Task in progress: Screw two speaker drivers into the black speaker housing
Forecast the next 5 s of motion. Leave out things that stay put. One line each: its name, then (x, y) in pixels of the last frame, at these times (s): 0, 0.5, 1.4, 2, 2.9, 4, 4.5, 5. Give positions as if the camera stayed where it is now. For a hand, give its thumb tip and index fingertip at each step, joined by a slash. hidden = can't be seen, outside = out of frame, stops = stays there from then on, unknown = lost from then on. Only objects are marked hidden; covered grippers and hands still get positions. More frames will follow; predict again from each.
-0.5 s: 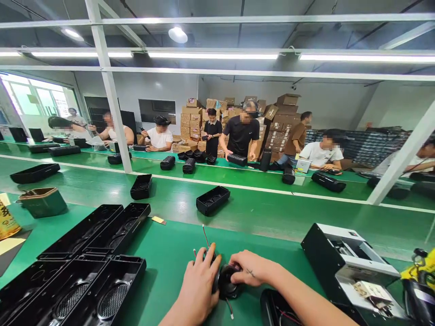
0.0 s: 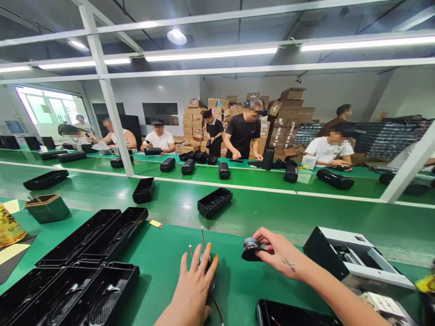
black speaker housing: (296, 315) (296, 315) (296, 315) (296, 315) (296, 315) (296, 315) outside outside
round speaker driver with red wire: (253, 248) outside (292, 325) outside outside outside outside outside
left hand: (206, 309)/(217, 258) outside/(315, 319) outside/(293, 311) outside outside outside outside outside
right hand: (255, 253)/(250, 247) (307, 320)/(286, 310) outside outside outside unknown

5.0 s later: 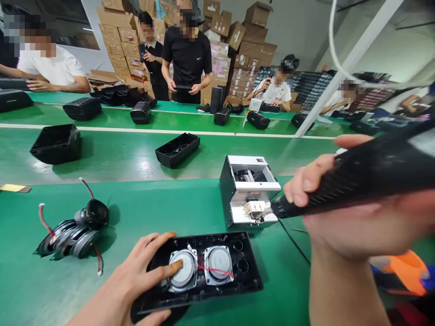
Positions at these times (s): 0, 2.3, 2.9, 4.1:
black speaker housing: (197, 273) (202, 285) (202, 282) (201, 282)
black electric screwdriver: (367, 172) hidden (263, 222) (264, 218)
left hand: (163, 296)/(181, 263) (170, 315)/(186, 275) (170, 315)/(187, 273) (168, 311)/(185, 272)

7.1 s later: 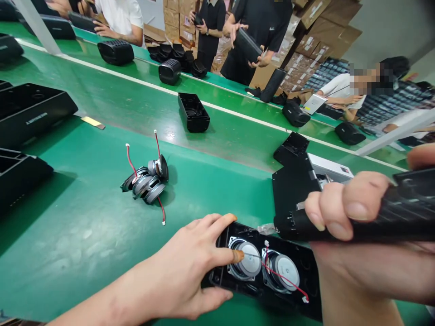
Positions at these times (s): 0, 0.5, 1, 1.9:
black electric screwdriver: hidden (320, 214) (310, 205) (325, 211)

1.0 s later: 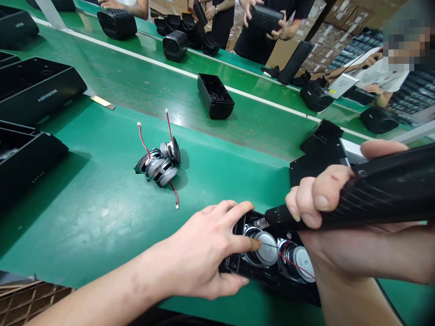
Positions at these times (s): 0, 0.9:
black electric screwdriver: (367, 193) (415, 200)

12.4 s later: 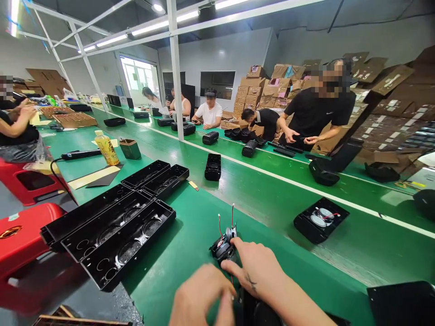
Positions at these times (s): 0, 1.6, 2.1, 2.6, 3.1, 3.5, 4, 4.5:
round speaker driver with red wire: (221, 251) (202, 287) (202, 287) outside (280, 324) stops
round speaker driver with red wire: (228, 256) outside outside outside outside outside stops
left hand: (236, 292)/(237, 297) (216, 270)/(207, 280) (192, 295)/(213, 285) outside/(253, 290) outside/(287, 322) outside/(285, 320) outside/(287, 323) outside/(288, 324)
right hand: (225, 262)/(231, 247) outside outside outside outside/(334, 324) outside/(338, 320) stops

